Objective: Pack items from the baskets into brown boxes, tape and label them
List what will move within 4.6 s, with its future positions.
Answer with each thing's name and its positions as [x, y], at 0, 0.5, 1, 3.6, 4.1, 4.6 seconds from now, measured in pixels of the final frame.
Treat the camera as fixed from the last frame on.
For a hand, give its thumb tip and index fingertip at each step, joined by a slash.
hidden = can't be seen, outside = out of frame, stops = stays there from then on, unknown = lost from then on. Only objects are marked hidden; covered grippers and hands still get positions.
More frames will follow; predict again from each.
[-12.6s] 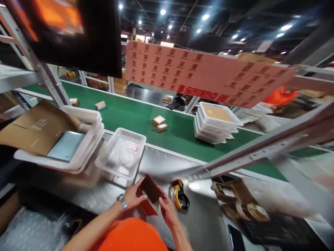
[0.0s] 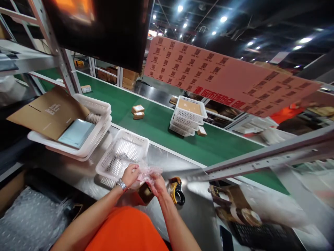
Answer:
small brown cardboard box: [146, 193] [146, 193] [146, 193] [149, 198] [154, 200] [152, 201]
pink item in clear plastic wrap: [147, 174] [147, 178] [150, 179] [147, 193] [149, 194] [153, 201]
left hand: [139, 169]/[139, 172] [144, 172]/[144, 176] [146, 176]/[148, 179] [142, 201]/[146, 188] [143, 195]/[146, 185] [148, 209]/[147, 194]
right hand: [149, 174]/[149, 172] [144, 178]/[145, 177] [147, 178]/[148, 182] [146, 188]/[151, 195] [154, 205]/[147, 201] [161, 205]/[158, 199]

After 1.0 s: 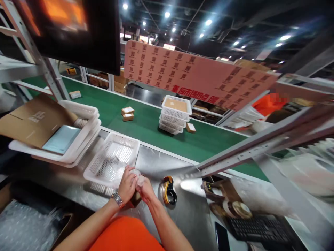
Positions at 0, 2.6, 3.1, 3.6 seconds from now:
small brown cardboard box: [136, 198] [139, 198] [144, 200] [143, 201]
pink item in clear plastic wrap: [138, 178] [137, 194] [140, 194] [144, 201]
left hand: [134, 176]/[137, 179] [133, 202]/[137, 188] [134, 196]/[137, 185] [139, 210]/[139, 194]
right hand: [134, 177]/[135, 181] [137, 188]/[141, 195] [144, 205]/[138, 202] [152, 204]/[149, 198]

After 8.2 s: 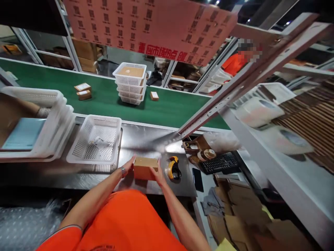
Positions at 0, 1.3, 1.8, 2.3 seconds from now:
small brown cardboard box: [146, 169] [133, 159] [132, 163] [132, 163]
white shipping label: [99, 142] hidden [123, 142] [126, 149]
right hand: [148, 166]/[153, 158] [128, 153]/[130, 148] [126, 147]/[128, 150] [135, 159]/[135, 160]

